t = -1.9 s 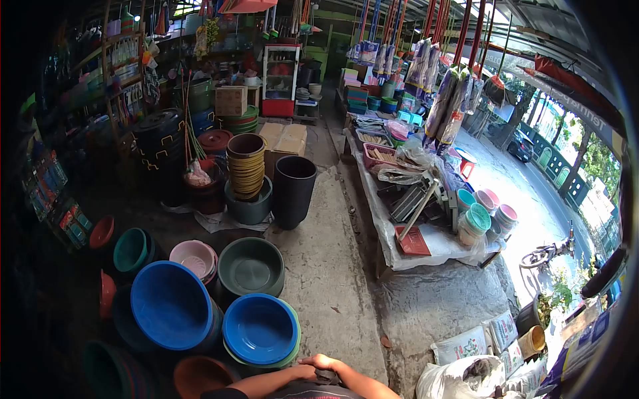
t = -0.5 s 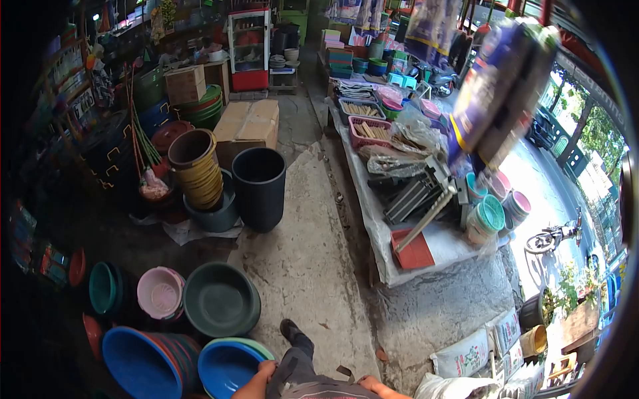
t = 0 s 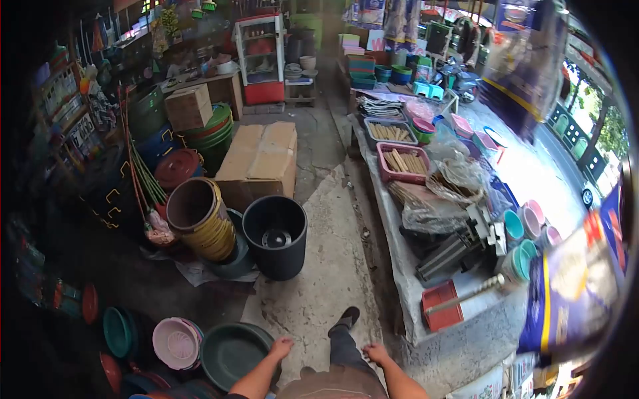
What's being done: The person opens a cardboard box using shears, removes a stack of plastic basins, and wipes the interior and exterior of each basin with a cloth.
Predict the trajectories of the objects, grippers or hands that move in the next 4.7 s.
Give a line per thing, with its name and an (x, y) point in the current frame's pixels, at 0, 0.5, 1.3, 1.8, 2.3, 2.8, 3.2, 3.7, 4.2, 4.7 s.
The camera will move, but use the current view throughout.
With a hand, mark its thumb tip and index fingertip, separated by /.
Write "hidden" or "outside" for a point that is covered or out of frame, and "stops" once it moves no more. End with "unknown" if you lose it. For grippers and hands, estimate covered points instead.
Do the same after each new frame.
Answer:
dark blue cloth: hidden hidden hidden (198, 110) (198, 110) (198, 110) (198, 110) (198, 110) (199, 111) (219, 112)
left hand: (293, 343)/(291, 341) (310, 264)/(307, 265) (322, 173)/(319, 176) (325, 139)/(322, 144) (315, 104)/(316, 110) (283, 99)/(280, 103) (252, 94)/(251, 101) (232, 103)/(232, 109) (233, 97)/(235, 103) (230, 99)/(227, 105)
right hand: (362, 349)/(362, 351) (379, 265)/(382, 266) (375, 182)/(374, 184) (357, 146)/(356, 146) (349, 141)/(349, 142) (297, 101)/(298, 103) (241, 99)/(241, 100) (220, 101)/(218, 103) (204, 109)/(200, 111) (224, 106)/(221, 108)

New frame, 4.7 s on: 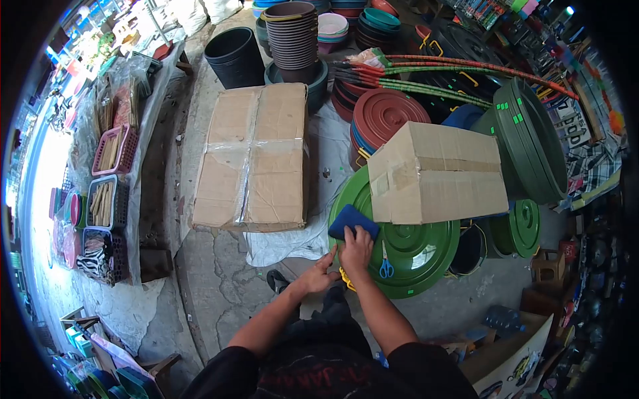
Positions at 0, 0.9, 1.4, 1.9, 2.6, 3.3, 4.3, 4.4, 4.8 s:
left hand: (337, 277)/(334, 246) (234, 249)/(232, 245) (242, 238)/(240, 234) (242, 235)/(240, 235) (239, 233)/(240, 232) (232, 235)/(233, 230) (238, 220)/(246, 218) (238, 221)/(245, 219) (237, 222)/(241, 222)
right hand: (345, 246)/(350, 230) (254, 240)/(257, 235) (247, 236)/(252, 229) (239, 223)/(249, 217) (240, 226)/(248, 222) (240, 219)/(240, 222) (241, 231)/(246, 228) stops

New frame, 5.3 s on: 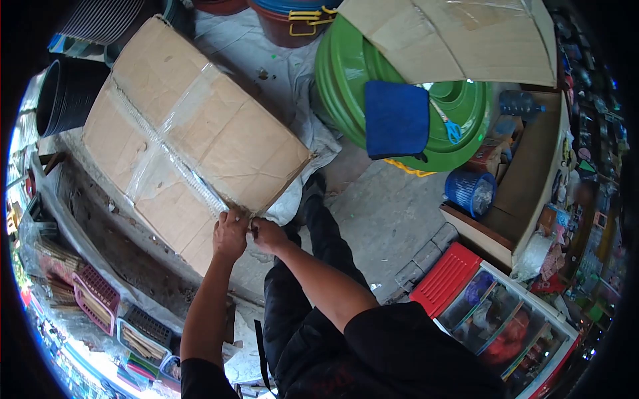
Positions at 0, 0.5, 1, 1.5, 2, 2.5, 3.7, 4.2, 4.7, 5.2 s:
blue-handled scissors: (448, 126) (448, 126) (446, 130) (346, 256) (247, 257) (241, 239) (241, 244) (271, 259) (259, 280) (246, 267)
clear packing tape strip: (180, 165) (180, 165) (180, 165) (180, 165) (180, 165) (180, 165) (180, 165) (202, 196) (210, 203) (194, 179)
left hand: (244, 229)/(245, 223) (245, 236)/(249, 219) (242, 232)/(244, 214) (243, 239)/(245, 222) (246, 246)/(241, 221) (241, 243)/(239, 222) (242, 230)/(239, 225) (231, 238)/(234, 234) (238, 246)/(232, 232) (197, 202)/(202, 195)
right hand: (255, 233)/(256, 229) (446, 156)/(449, 143) (444, 143)/(452, 130) (342, 259)/(344, 249) (250, 265)/(246, 256) (242, 240)/(237, 242) (235, 253)/(250, 243) (267, 266)/(280, 256) (257, 295)/(268, 275) (248, 283)/(256, 262)

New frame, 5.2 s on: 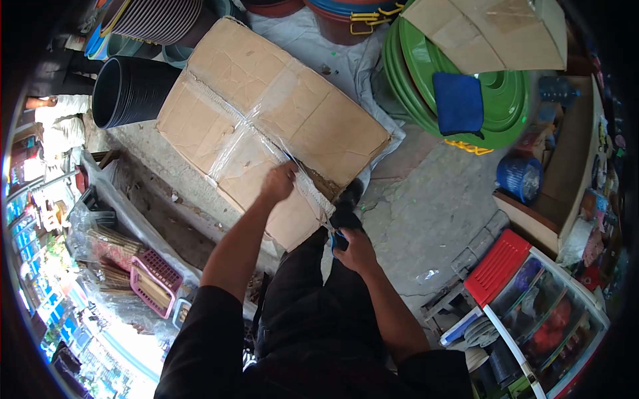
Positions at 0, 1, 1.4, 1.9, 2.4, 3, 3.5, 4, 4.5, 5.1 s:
large cardboard box: (270, 132) (270, 132) (270, 132) (269, 130) (271, 128) (267, 122) (262, 118) (255, 118) stops
blue-handled scissors: (334, 234) (262, 166) (271, 150) (285, 135) (301, 113) (272, 125) (256, 117) (248, 138) (238, 145) (235, 139)
clear packing tape strip: (280, 160) (205, 105) (194, 135) (194, 135) (214, 128) (216, 129) (217, 135) (203, 149) (200, 111) (159, 94)
left hand: (288, 177)/(293, 170) (160, 90)/(165, 89) (146, 119)/(150, 113) (256, 130)/(250, 123) (245, 116)/(245, 109) (244, 120)/(239, 117) (242, 123)/(235, 123) (218, 129)/(221, 118) (223, 125)/(224, 122) (144, 77)/(149, 76)
right hand: (336, 249)/(343, 229) (258, 182)/(269, 165) (267, 165)/(280, 146) (285, 150)/(297, 131) (300, 128)/(312, 109) (276, 142)/(278, 119) (258, 132)/(260, 111) (250, 153)/(252, 131) (240, 160)/(242, 138) (237, 153)/(238, 131)

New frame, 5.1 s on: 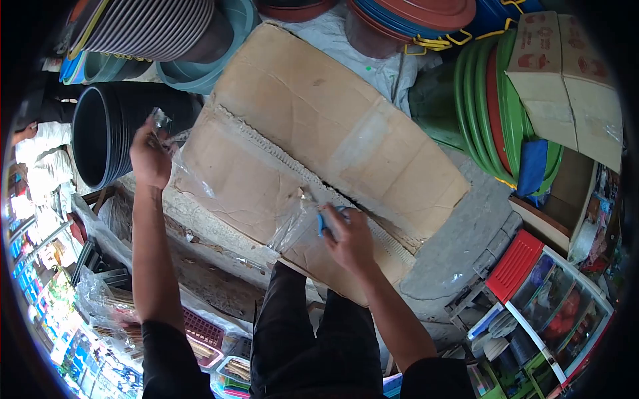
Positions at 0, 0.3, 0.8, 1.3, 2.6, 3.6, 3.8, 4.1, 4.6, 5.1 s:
large cardboard box: (315, 168) (305, 160) (295, 155) (302, 152) (342, 124) (334, 138) stops
blue-handled scissors: (321, 214) (296, 170) (254, 138) (272, 158) (306, 150) (536, 159) (542, 166) stops
clear packing tape strip: (168, 135) (130, 139) (166, 113) hidden (229, 152) (552, 204) (551, 204) (515, 251) (550, 270) outside
left hand: (154, 125)/(161, 122) (109, 143)/(107, 136) (157, 119)/(150, 110) (201, 120)/(205, 112) (223, 179)/(221, 160) (557, 216)/(559, 193) (554, 224)/(556, 195) (522, 273)/(520, 245) outside outside/(423, 392)
right hand: (325, 232)/(327, 205) (299, 187)/(302, 156) (249, 153)/(246, 121) (258, 165)/(264, 136) (306, 165)/(305, 142) (545, 180)/(546, 171) (550, 189)/(553, 176) (524, 260)/(521, 250) (564, 289)/(570, 274) outside

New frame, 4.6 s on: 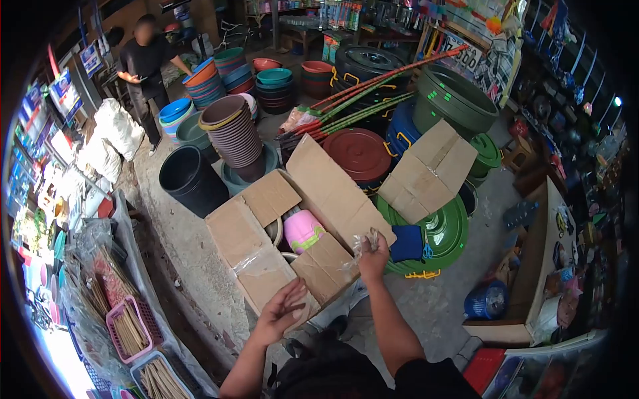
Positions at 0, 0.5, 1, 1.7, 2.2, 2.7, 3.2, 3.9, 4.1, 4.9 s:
clear packing tape strip: (363, 245) (273, 301) (268, 299) (324, 276) (353, 275) hidden hidden hidden (517, 308) hidden
left hand: (307, 319)/(303, 283) (265, 294)/(274, 286) (254, 279)/(262, 280) (317, 266)/(320, 266) (334, 268)/(328, 255) (301, 260)/(297, 256) (379, 285)/(379, 284) (476, 330)/(473, 326) (487, 325)/(484, 321) (429, 308)/(419, 301)
right hand: (364, 240)/(367, 234) (268, 323)/(269, 307) (325, 298)/(321, 290) (330, 270)/(319, 277) (355, 245)/(344, 233) (342, 289)/(334, 274) (396, 303)/(395, 300) (480, 329)/(474, 329) (509, 315)/(503, 315) (438, 313)/(436, 314)

